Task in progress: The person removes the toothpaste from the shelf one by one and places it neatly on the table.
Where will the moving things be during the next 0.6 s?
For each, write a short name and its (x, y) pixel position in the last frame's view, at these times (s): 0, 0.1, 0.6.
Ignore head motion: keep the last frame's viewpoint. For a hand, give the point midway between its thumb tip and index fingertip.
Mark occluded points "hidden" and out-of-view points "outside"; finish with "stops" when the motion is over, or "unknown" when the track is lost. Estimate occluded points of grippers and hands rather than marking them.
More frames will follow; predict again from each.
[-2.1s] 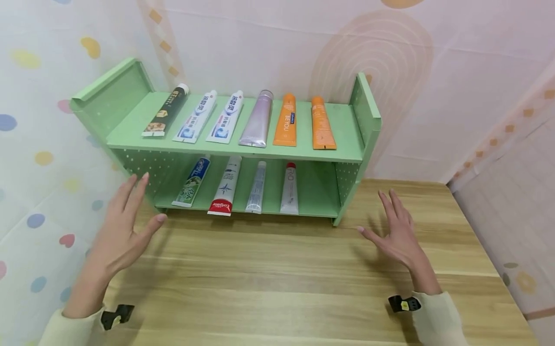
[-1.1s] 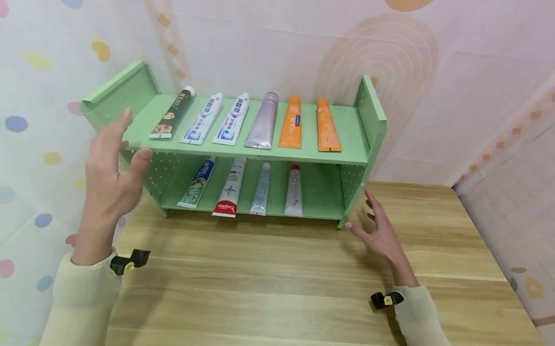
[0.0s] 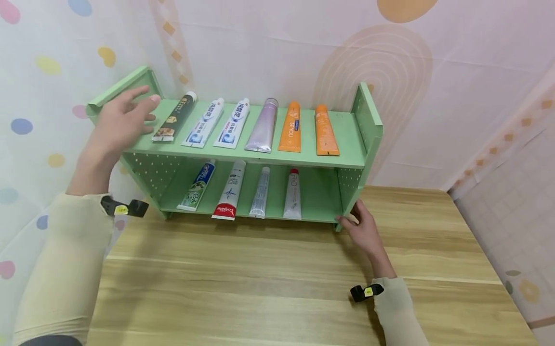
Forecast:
left hand: (143, 92) (144, 91) (165, 103)

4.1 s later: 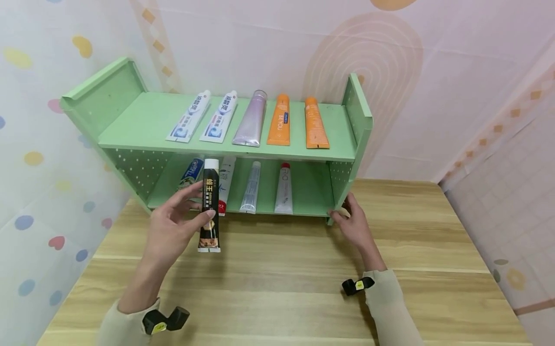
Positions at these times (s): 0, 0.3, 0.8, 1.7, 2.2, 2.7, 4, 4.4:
black toothpaste tube: (210, 207) (231, 216) (267, 236) (303, 255) (314, 262) stops
left hand: (198, 197) (219, 205) (254, 225) (290, 245) (302, 249) (302, 252) (290, 228) (286, 221)

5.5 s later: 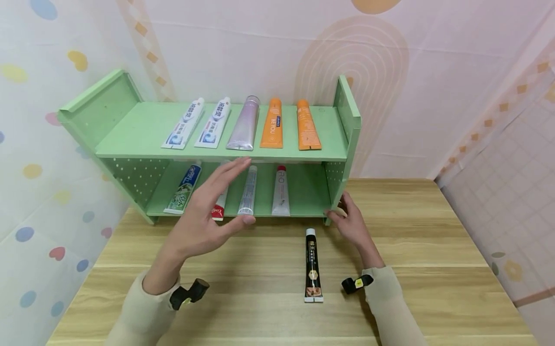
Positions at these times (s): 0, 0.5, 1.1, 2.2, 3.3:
left hand: (241, 191) (217, 156) (195, 124) (175, 98) (181, 117)

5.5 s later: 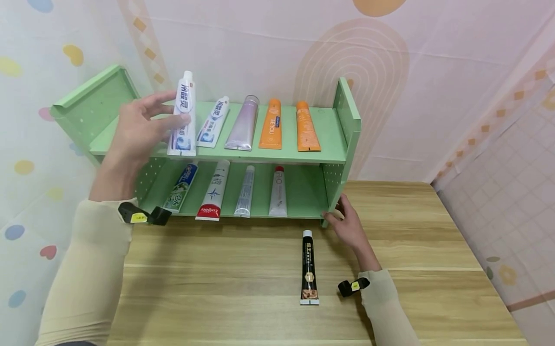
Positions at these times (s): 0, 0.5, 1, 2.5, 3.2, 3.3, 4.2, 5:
white and blue toothpaste tube: (184, 114) (190, 127) (206, 147) (251, 208) (267, 234) (268, 236) (279, 254) (288, 261)
left hand: (176, 107) (179, 120) (193, 139) (237, 202) (253, 224) (255, 226) (266, 244) (275, 249)

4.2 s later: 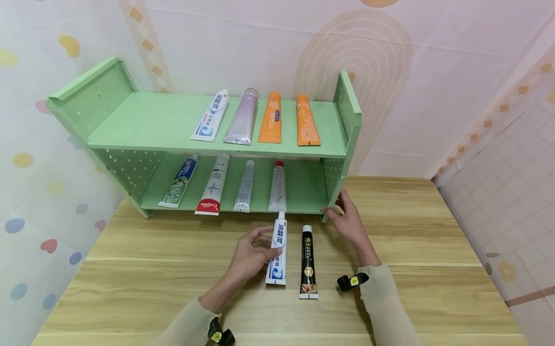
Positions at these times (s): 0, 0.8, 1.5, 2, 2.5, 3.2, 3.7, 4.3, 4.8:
white and blue toothpaste tube: (278, 249) (288, 257) stops
left hand: (265, 239) (275, 245) (274, 250) (272, 243) (269, 226) (257, 201) (246, 180) (227, 141) (212, 110)

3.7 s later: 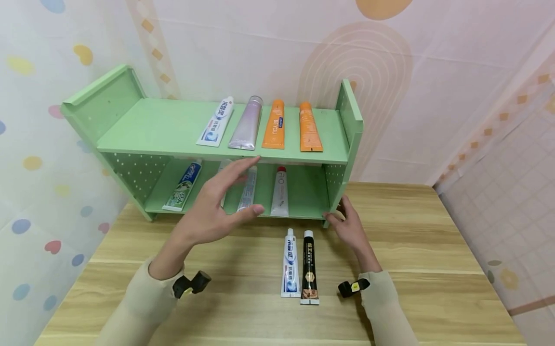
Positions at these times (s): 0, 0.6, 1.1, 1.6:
left hand: (250, 184) (233, 146) (218, 116) (206, 99)

